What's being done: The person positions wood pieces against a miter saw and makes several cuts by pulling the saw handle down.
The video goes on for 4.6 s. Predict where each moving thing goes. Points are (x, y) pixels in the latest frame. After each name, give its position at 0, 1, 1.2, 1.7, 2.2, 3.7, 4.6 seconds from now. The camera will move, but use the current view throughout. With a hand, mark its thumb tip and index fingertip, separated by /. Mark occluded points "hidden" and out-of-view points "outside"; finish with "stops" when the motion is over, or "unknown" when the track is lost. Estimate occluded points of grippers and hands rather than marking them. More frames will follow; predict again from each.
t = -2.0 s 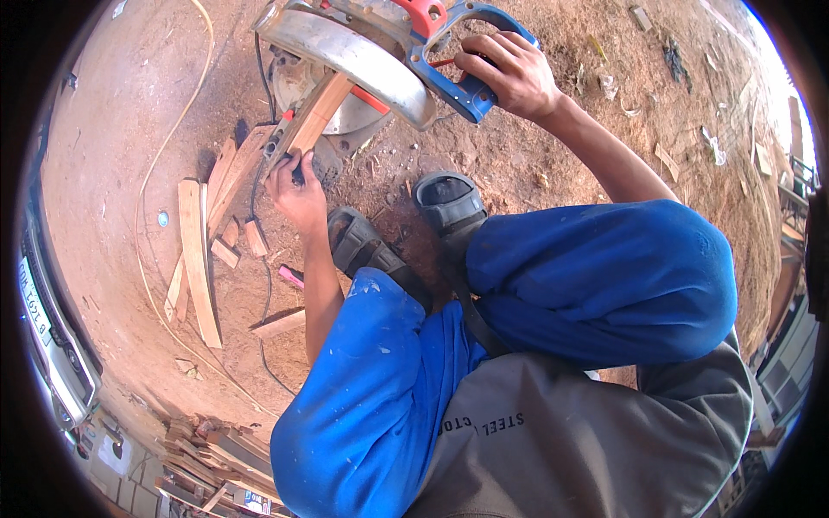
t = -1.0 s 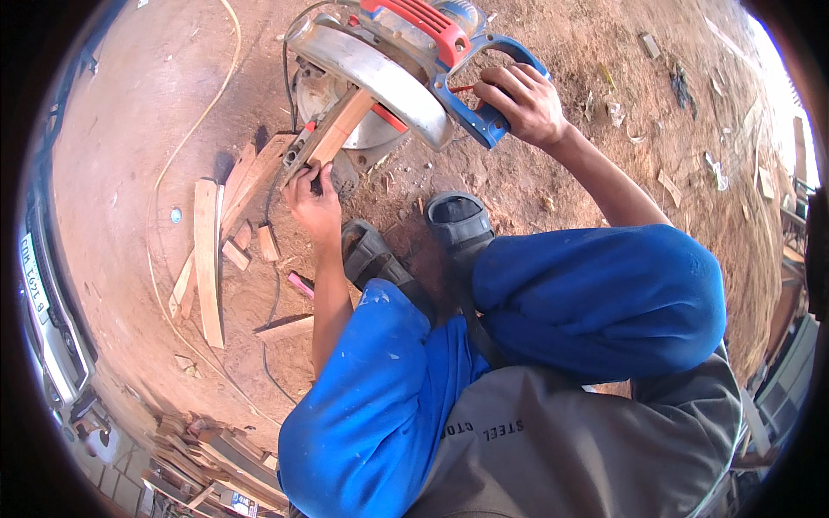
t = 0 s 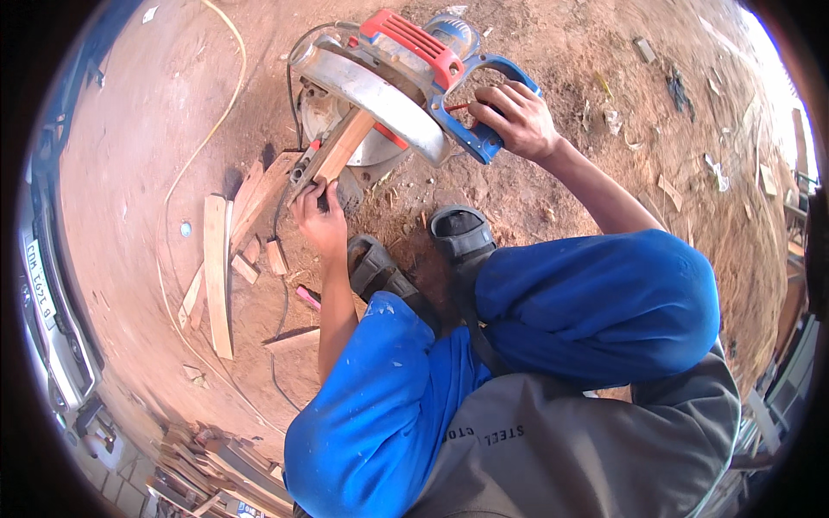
miter saw head with blue handle: (412, 84) (406, 80) (411, 76) (405, 74) (386, 59) (371, 45) (366, 52)
right hand: (478, 125)/(472, 109) (479, 123)/(468, 103) (485, 117)/(473, 100) (501, 117)/(473, 86) (486, 77)/(458, 45) (467, 32)/outside (447, 45)/outside

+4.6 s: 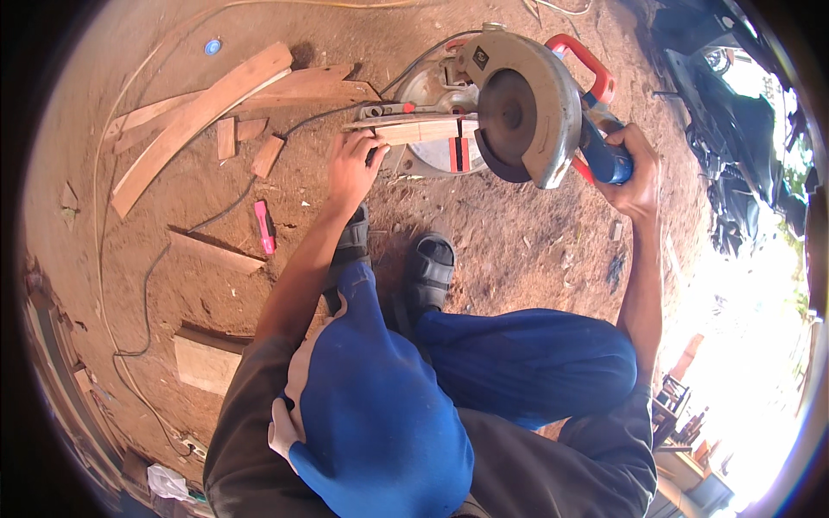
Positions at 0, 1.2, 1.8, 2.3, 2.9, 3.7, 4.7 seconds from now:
miter saw head with blue handle: (541, 110) (547, 111) (570, 120) (576, 130) (543, 135) (531, 138) (519, 142)
short wooden plank: (422, 131) (432, 129) (425, 122) (425, 122) (428, 130) (442, 132) (440, 130)
left hand: (388, 149)/(382, 142) (399, 147)/(396, 137) (394, 147)/(403, 128) (410, 151)/(422, 131) (408, 162)/(422, 136) (419, 156)/(431, 138) (415, 147)/(433, 137)
right hand: (583, 160)/(614, 145) (588, 162)/(609, 142) (592, 158)/(599, 133) (595, 156)/(606, 121) (582, 167)/(590, 125) (566, 198)/(575, 180) (543, 208)/(555, 188)

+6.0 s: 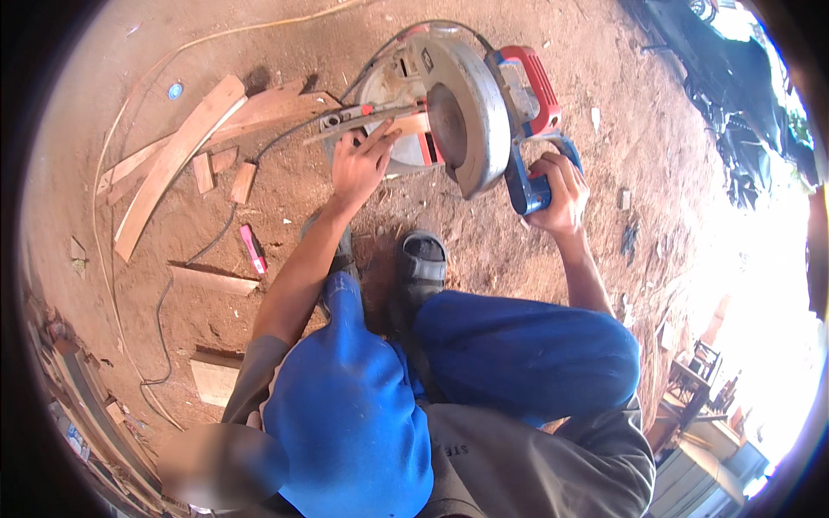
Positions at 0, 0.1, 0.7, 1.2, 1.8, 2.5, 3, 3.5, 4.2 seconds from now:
right hand: (531, 183)/(539, 168) (535, 181)/(543, 164) (536, 190)/(542, 167) (535, 191)/(542, 167) (536, 188)/(542, 167) (529, 190)/(536, 171) (522, 200)/(531, 172) (517, 197)/(527, 172) (513, 196)/(523, 170)

